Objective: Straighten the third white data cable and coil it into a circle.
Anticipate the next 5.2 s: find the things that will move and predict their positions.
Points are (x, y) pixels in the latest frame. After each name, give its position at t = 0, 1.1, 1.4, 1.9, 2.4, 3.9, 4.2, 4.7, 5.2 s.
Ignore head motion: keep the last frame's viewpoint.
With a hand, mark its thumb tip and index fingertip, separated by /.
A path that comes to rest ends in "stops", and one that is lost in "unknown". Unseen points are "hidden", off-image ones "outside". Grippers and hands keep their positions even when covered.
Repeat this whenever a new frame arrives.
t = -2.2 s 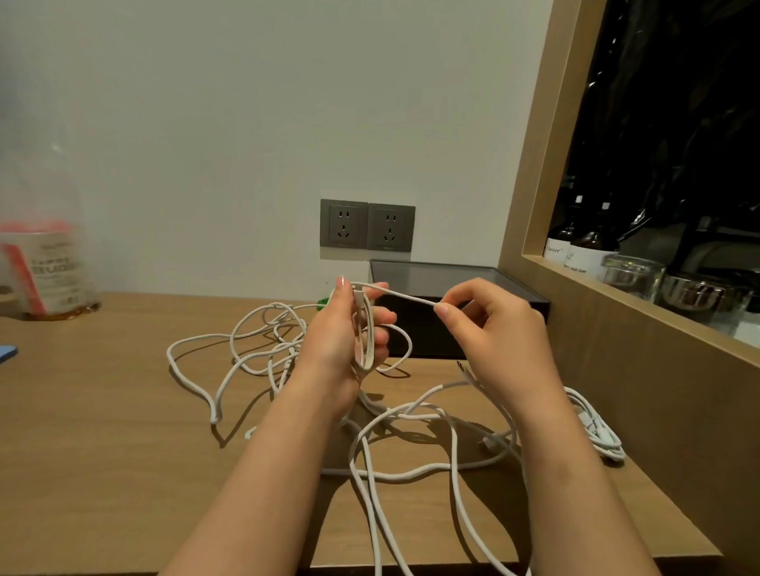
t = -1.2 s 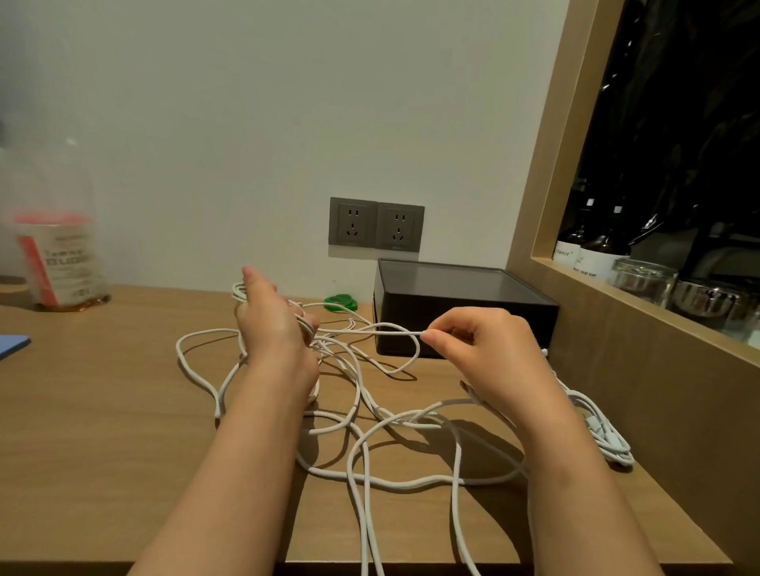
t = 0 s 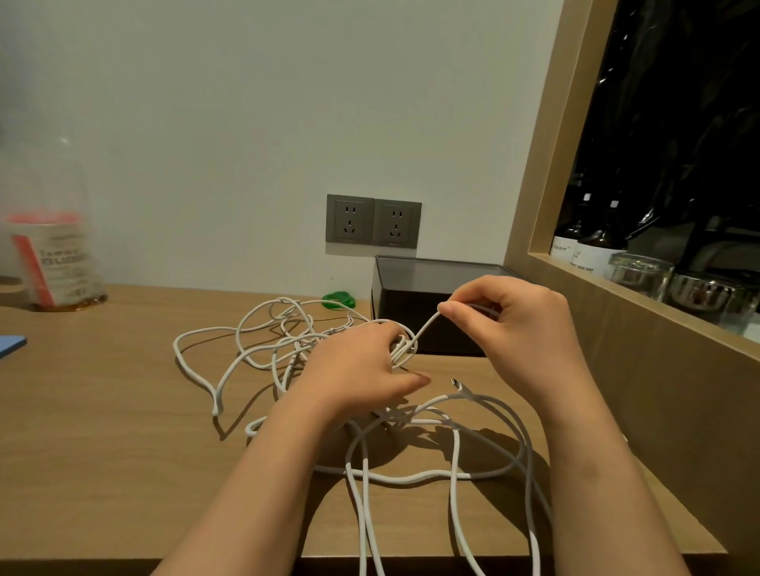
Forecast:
white data cable: (401, 350) (369, 302) (368, 300) (392, 308) (404, 304) (466, 249) (469, 265) (480, 275) (454, 283)
thin pale lanyard cord: hidden hidden hidden hidden hidden (424, 305) (433, 328) (427, 303) (403, 307)
left hand: (436, 368)/(411, 335) (326, 252)/(376, 264) (318, 249)/(386, 253) (364, 272)/(386, 279) (334, 274)/(346, 270) (409, 296)/(412, 292) (407, 322)/(416, 321) (369, 264)/(361, 251) (395, 257)/(383, 213)
right hand: (436, 301)/(438, 300) (385, 295)/(390, 311) (384, 310)/(381, 309) (412, 315)/(416, 307) (424, 303)/(425, 299) (474, 277)/(485, 271) (480, 289)/(483, 285) (492, 298)/(500, 292) (469, 303)/(478, 296)

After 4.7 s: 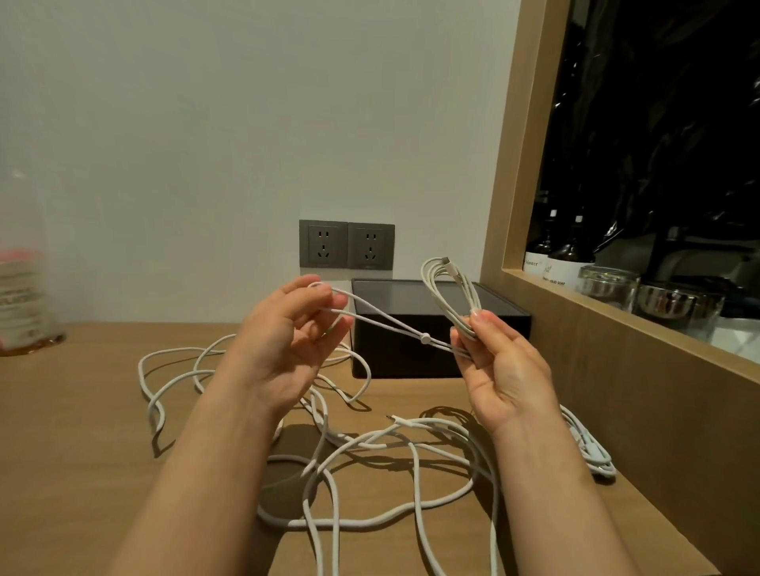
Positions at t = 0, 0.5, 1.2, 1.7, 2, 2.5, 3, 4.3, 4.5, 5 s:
white data cable: (451, 296) (426, 305) (394, 326) (398, 315) (407, 315) (443, 303) (440, 308) (410, 319) (415, 317) (410, 313)
thin pale lanyard cord: (398, 327) (370, 334) (367, 359) (412, 377) (417, 359) (416, 343) (404, 323) (406, 337) (413, 336) (410, 332)
left hand: (335, 290)/(326, 277) (359, 283)/(344, 238) (392, 315)/(372, 276) (428, 357)/(391, 320) (419, 385)/(424, 378) (394, 358)/(402, 368) (381, 329)/(397, 336) (399, 336)/(408, 336) (402, 338)/(415, 339) (400, 332)/(413, 330)
right hand: (465, 318)/(472, 312) (442, 325)/(450, 317) (417, 335)/(420, 323) (423, 326)/(427, 317) (434, 326)/(438, 317) (464, 314)/(472, 308) (464, 320)/(470, 310) (436, 325)/(440, 316) (440, 323)/(445, 316) (434, 322)/(438, 314)

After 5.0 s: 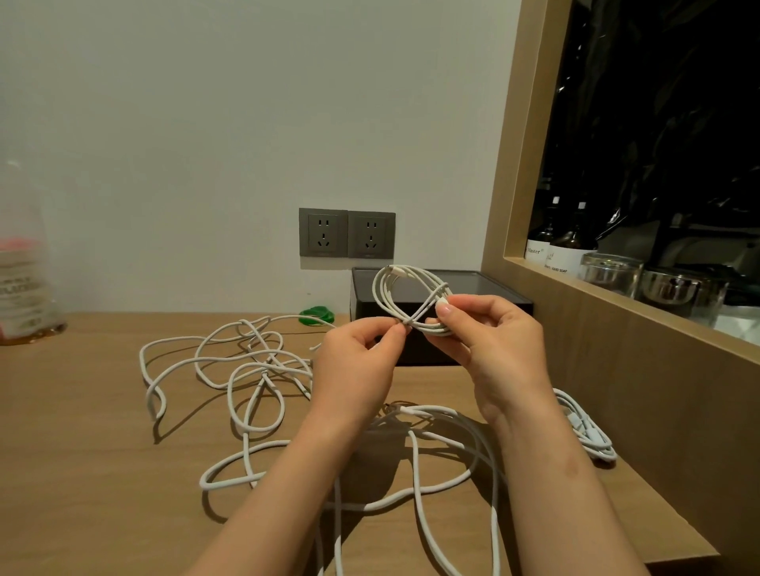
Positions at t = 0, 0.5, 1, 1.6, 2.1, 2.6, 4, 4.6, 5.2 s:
white data cable: (411, 299) (408, 304) (404, 309) (397, 298) (408, 313) (417, 315) (384, 410) (371, 391) (381, 373)
thin pale lanyard cord: (411, 318) (404, 323) (402, 326) (387, 304) (410, 321) (410, 332) (370, 421) (384, 363) (388, 338)
left hand: (401, 318)/(414, 316) (395, 321)/(415, 332) (398, 325)/(412, 338) (372, 309)/(382, 314) (397, 307)/(407, 334) (408, 340)/(425, 346) (365, 422)/(352, 423) (382, 337)/(390, 350) (378, 306)/(386, 325)
right hand: (436, 308)/(440, 300) (431, 311)/(433, 304) (431, 308)/(430, 304) (416, 312)/(419, 304) (435, 321)/(428, 308) (444, 308)/(446, 280) (379, 390)/(367, 386) (373, 366)/(370, 358) (392, 343)/(387, 334)

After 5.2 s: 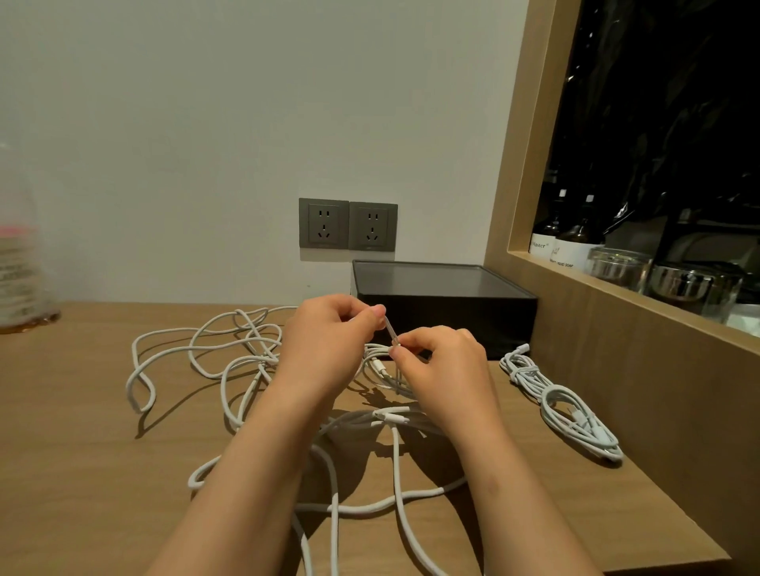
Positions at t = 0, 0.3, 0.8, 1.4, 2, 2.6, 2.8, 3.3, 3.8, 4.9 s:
white data cable: (382, 367) (382, 358) (410, 339) (403, 336) (364, 305) (391, 325) (402, 362) (396, 346) (368, 297) (396, 285)
thin pale lanyard cord: (389, 331) (394, 324) (414, 322) (404, 372) (372, 317) (385, 323) (404, 366) (392, 342) (361, 319) (396, 285)
left hand: (380, 298)/(388, 318) (377, 287)/(390, 310) (401, 290)/(407, 308) (392, 311)/(389, 299) (354, 277)/(328, 293) (364, 258)/(366, 300) (419, 291)/(399, 324) (360, 276)/(355, 307) (322, 284)/(339, 299) (361, 267)/(372, 284)
right hand: (394, 337)/(389, 328) (400, 339)/(396, 331) (425, 339)/(419, 326) (396, 338)/(383, 312) (370, 329)/(353, 341) (390, 338)/(390, 373) (408, 337)/(406, 369) (397, 330)/(386, 355) (358, 356)/(348, 374) (406, 304)/(405, 296)

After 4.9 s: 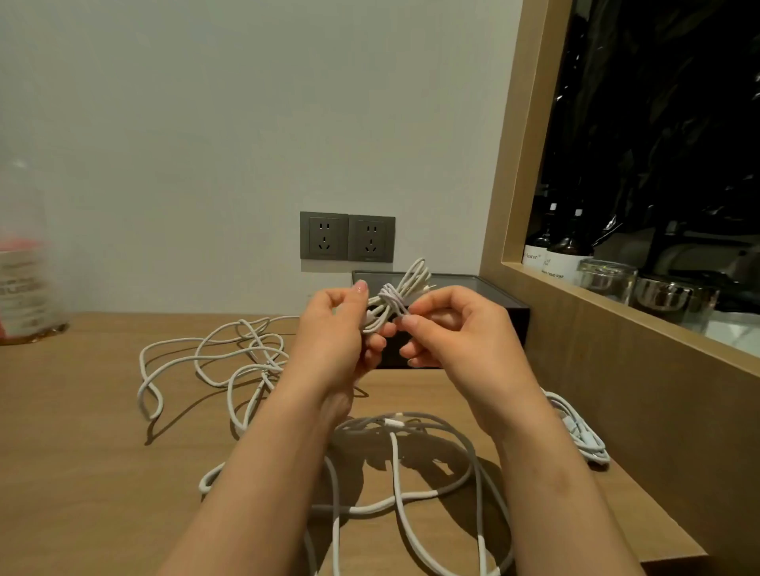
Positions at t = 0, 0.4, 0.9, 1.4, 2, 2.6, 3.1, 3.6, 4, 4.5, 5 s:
white data cable: (393, 298) (412, 321) (412, 321) (412, 327) (408, 330) (405, 334) (424, 357) (413, 353) (401, 353) (379, 351) (390, 345)
thin pale lanyard cord: (393, 298) (416, 305) (415, 299) (420, 305) (417, 316) (412, 311) (429, 327) (425, 327) (408, 323) (386, 333) (392, 333)
left hand: (361, 281)/(371, 297) (404, 295)/(413, 309) (409, 305)/(410, 295) (406, 304)/(411, 307) (399, 300)/(408, 304) (398, 305)/(409, 303) (420, 345)/(434, 337) (413, 334)/(421, 326) (405, 335)/(410, 328) (384, 339)/(386, 334) (392, 326)/(388, 327)
right hand: (403, 316)/(402, 309) (426, 300)/(418, 293) (420, 304)/(426, 282) (418, 310)/(431, 292) (414, 326)/(415, 308) (413, 316)/(406, 309) (418, 325)/(421, 307) (407, 327)/(411, 307) (396, 329)/(390, 311) (390, 332)/(386, 316) (385, 335)/(389, 334)

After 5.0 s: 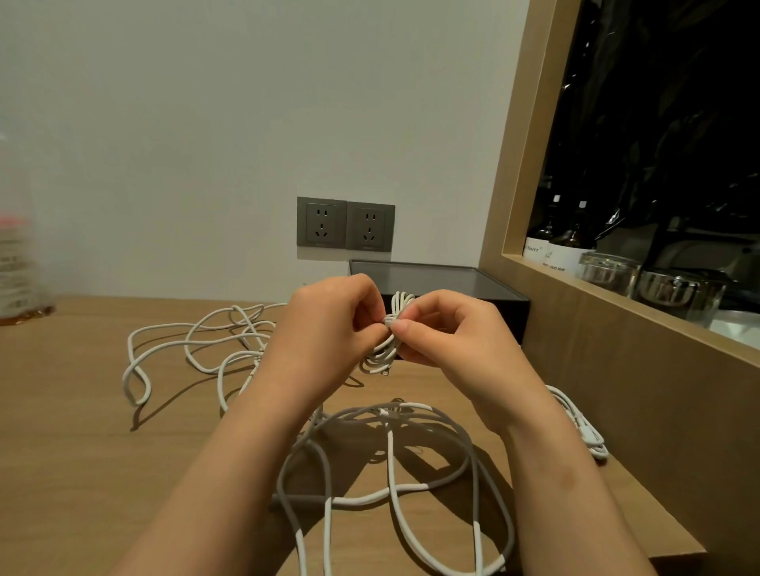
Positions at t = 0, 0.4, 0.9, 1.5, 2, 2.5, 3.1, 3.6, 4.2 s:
white data cable: (388, 333) (402, 335) (400, 333) (397, 328) (400, 322) (391, 321) (404, 299) (440, 305) (452, 310)
thin pale lanyard cord: (391, 321) (406, 321) (408, 327) (404, 320) (409, 315) (397, 313) (387, 300) (395, 313) (414, 301)
left hand: (390, 314)/(387, 314) (406, 338)/(401, 331) (401, 331)/(398, 311) (397, 326)/(400, 315) (396, 314)/(403, 306) (384, 297)/(392, 297) (354, 295)/(368, 293) (348, 308)/(336, 294) (346, 290)/(333, 277)
right hand: (383, 322)/(387, 321) (403, 321)/(398, 317) (397, 335)/(395, 318) (398, 329)/(397, 317) (401, 315)/(411, 314) (390, 315)/(401, 307) (403, 315)/(406, 293) (448, 301)/(431, 277) (452, 300)/(428, 303)

